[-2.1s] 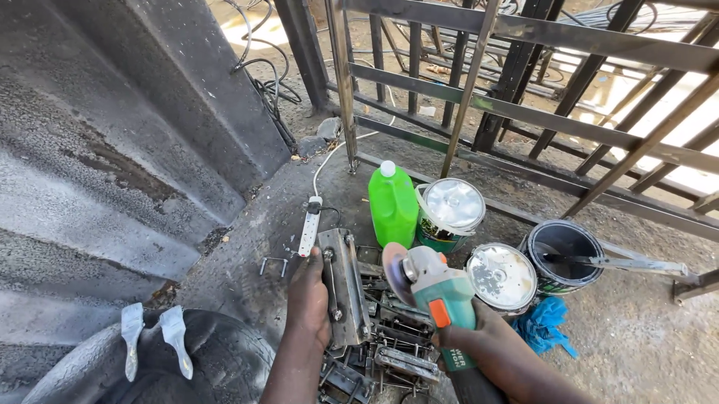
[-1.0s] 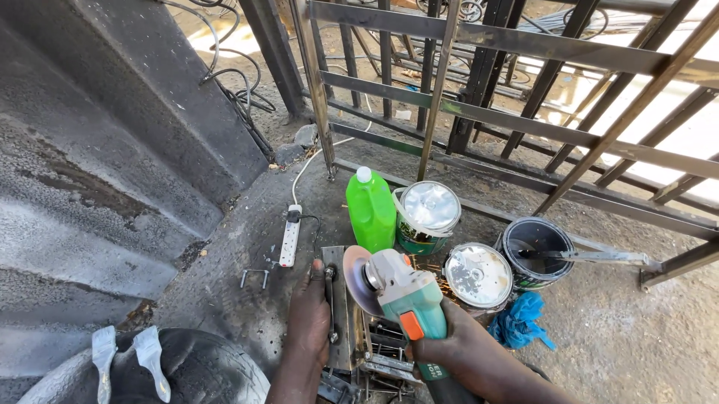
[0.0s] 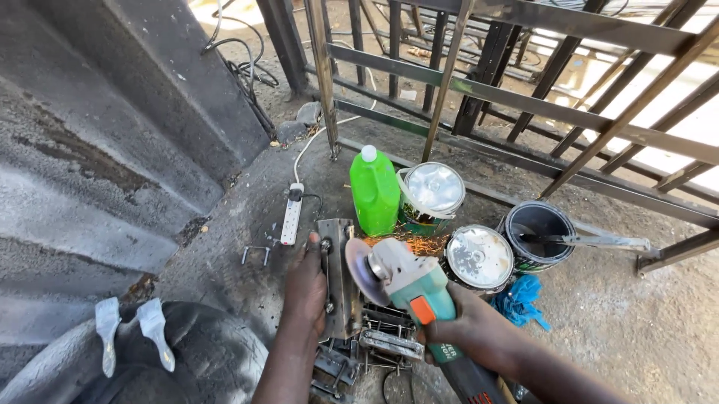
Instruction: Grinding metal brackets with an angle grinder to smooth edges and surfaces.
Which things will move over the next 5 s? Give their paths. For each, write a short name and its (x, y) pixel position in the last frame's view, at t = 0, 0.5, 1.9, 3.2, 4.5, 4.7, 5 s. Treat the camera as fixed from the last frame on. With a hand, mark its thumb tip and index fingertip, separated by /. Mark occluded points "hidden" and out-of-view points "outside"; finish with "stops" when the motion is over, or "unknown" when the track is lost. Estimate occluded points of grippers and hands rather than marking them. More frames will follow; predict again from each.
teal angle grinder: (420, 292) (426, 279) (414, 298) (437, 247) (444, 240) (444, 243) (443, 246)
steel bracket with bolts: (339, 278) (350, 283) (332, 289) (358, 286) (353, 291) stops
left hand: (315, 234)/(337, 245) (330, 236)/(342, 248) (310, 247)/(324, 249) (337, 237)/(351, 251) (342, 239)/(362, 269) (343, 240)/(341, 251) (345, 239)/(355, 250)
right hand: (417, 336)/(415, 307) (424, 323)/(426, 296) (422, 343)/(413, 298) (435, 296)/(448, 255) (443, 289)/(464, 251) (444, 292)/(463, 250) (444, 291)/(468, 256)

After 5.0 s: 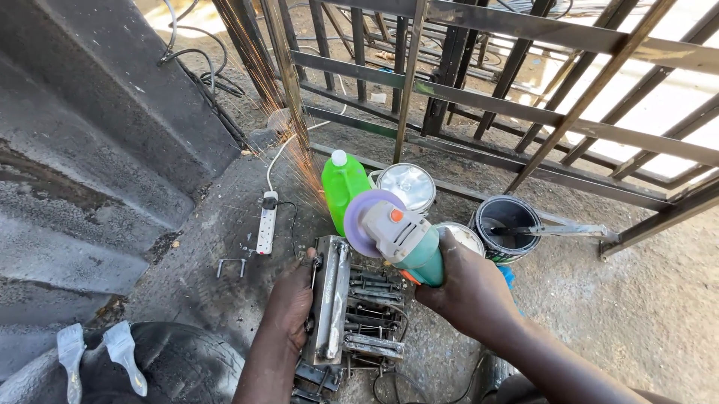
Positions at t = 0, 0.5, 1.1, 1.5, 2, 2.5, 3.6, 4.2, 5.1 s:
teal angle grinder: (411, 247) (413, 245) (392, 301) (380, 320) (388, 307) (393, 282) (412, 248) (416, 248) (458, 222)
steel bracket with bolts: (330, 300) (331, 303) (264, 268) (268, 261) (254, 265) (282, 258) (356, 302) (356, 304) (320, 265)
left hand: (314, 247)/(326, 257) (318, 257)/(307, 262) (205, 242)/(251, 228) (222, 236)/(254, 221) (196, 241)/(237, 227) (260, 238)/(253, 252) (370, 283)/(359, 265) (372, 284)/(367, 265) (312, 247)/(279, 247)
right hand: (415, 291)/(436, 255) (415, 292)/(433, 252) (397, 348)/(386, 306) (390, 366)/(372, 329) (402, 356)/(387, 312) (408, 327)/(417, 288) (417, 294)/(432, 252) (421, 296)/(439, 252) (441, 253)/(449, 231)

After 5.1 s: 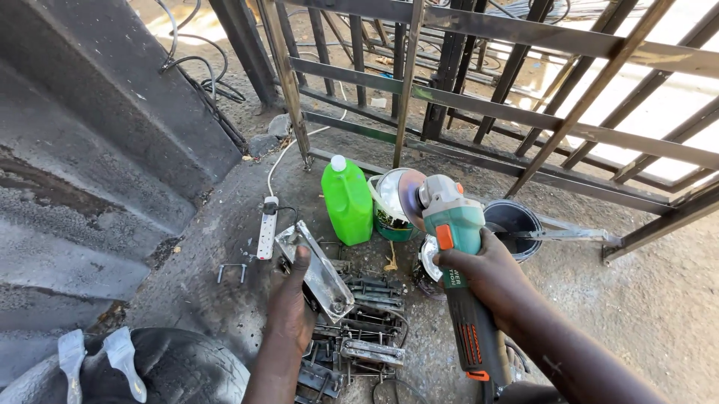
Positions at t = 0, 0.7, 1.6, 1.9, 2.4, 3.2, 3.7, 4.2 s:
teal angle grinder: (454, 228) (411, 253) (410, 256) (415, 248) (425, 239) (484, 203) (475, 208) (460, 220)
steel bracket with bolts: (316, 272) (321, 268) (312, 278) (272, 267) (306, 319) (286, 233) (324, 246) (333, 255)
left hand: (307, 253)/(276, 253) (272, 245)/(281, 245) (309, 246)/(272, 269) (296, 274)/(259, 257) (296, 294)/(270, 298) (257, 256)/(300, 227) (284, 258)/(315, 245) (252, 250)/(308, 254)
right hand: (436, 260)/(445, 237) (412, 302)/(430, 266) (411, 303)/(428, 256) (407, 299)/(426, 258) (419, 286)/(436, 257) (459, 232)/(475, 211) (454, 232)/(465, 221) (439, 247)/(448, 231)

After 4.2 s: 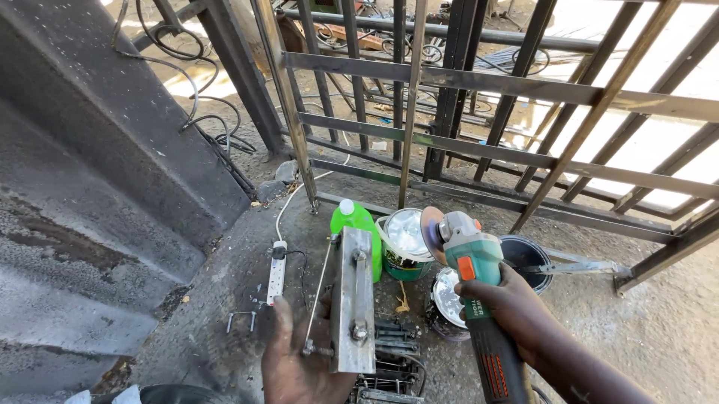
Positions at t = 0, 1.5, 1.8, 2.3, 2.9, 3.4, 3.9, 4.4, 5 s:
teal angle grinder: (474, 260) (399, 351) (399, 346) (399, 353) (400, 352) (403, 324) (398, 328) (402, 335) (402, 316)
steel bracket with bolts: (353, 301) (321, 324) (327, 329) (323, 329) (319, 329) (332, 336) (324, 337) (324, 332) (324, 326)
left hand: (274, 300)/(328, 301) (299, 291)/(310, 292) (308, 295)/(313, 292) (301, 299)/(317, 299) (295, 294)/(298, 299) (306, 301)/(326, 316) (297, 305)/(321, 328) (294, 302)/(307, 317) (299, 299)/(321, 302)
right hand: (456, 289)/(463, 271) outside/(392, 326) outside/(396, 330) outside/(394, 345) outside/(396, 354) (410, 375)/(405, 322) (410, 378)/(400, 317) (408, 383)/(402, 331) (407, 365)/(405, 315)

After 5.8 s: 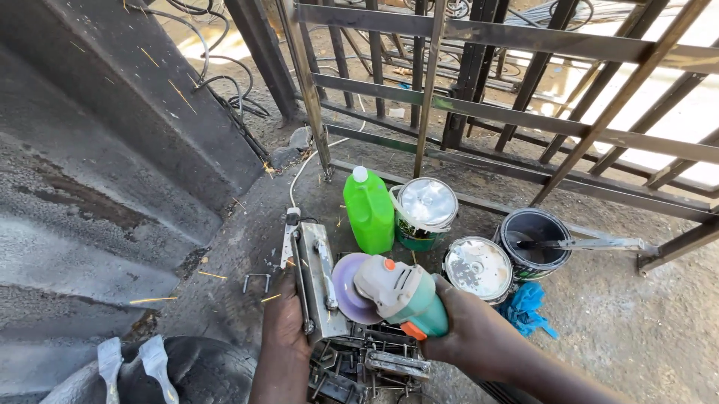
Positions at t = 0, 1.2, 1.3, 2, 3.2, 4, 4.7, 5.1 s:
teal angle grinder: (409, 299) (416, 312) (419, 305) (423, 289) (449, 341) (487, 312) (453, 324) (431, 298)
steel bracket with bolts: (318, 281) (289, 277) (290, 278) (301, 280) outside hidden hidden hidden
rusty steel bracket with bolts: (398, 365) (398, 365) (398, 365) (398, 365) (398, 365) (351, 328) (346, 349) (362, 320)
left hand: (295, 256)/(314, 257) (264, 255)/(283, 256) (267, 256)/(283, 257) (276, 255)/(302, 257) outside (343, 351)/(357, 306) (351, 330)/(349, 321) (342, 303)/(359, 303)
right hand: (424, 350)/(417, 304) (437, 357)/(428, 318) (438, 352)/(418, 307) (426, 334)/(424, 286) (444, 364)/(437, 364) (477, 346)/(458, 365) (440, 365)/(439, 348) (420, 346)/(430, 302)

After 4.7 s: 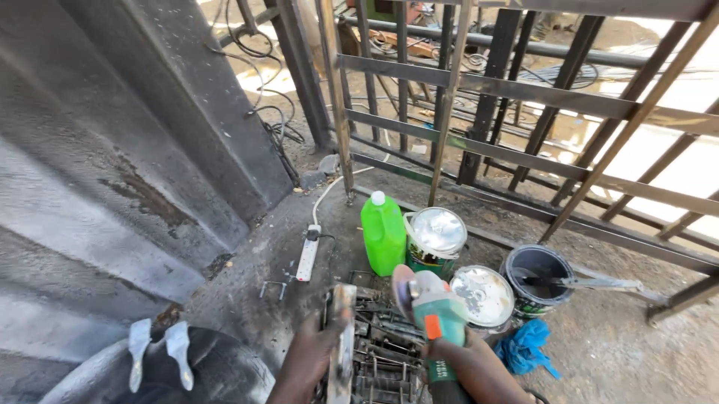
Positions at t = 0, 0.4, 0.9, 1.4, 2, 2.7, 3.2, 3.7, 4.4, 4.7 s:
teal angle grinder: (439, 314) (421, 289) (422, 306) (405, 315) (402, 313) (402, 323) (402, 346) (411, 327) stops
rusty steel bracket with bolts: (340, 342) (359, 320) (341, 309) (332, 310) (342, 320) (333, 318) (324, 299) (341, 306) (341, 315) (337, 311)
left hand: (348, 309)/(347, 308) (342, 291)/(357, 295) (306, 267)/(316, 279) (301, 276)/(323, 284) (318, 290)/(323, 291) (319, 280)/(309, 289) (295, 270)/(310, 274) (318, 268)/(336, 277) (323, 273)/(343, 285) (318, 270)/(330, 275)
right hand: (424, 347)/(425, 336) (408, 329)/(421, 294) (410, 347)/(423, 308) (404, 362)/(412, 316) (399, 357)/(403, 312) (404, 367)/(399, 315) (413, 398)/(403, 335) (414, 383)/(410, 341) (410, 375)/(412, 344) (406, 373)/(404, 339)

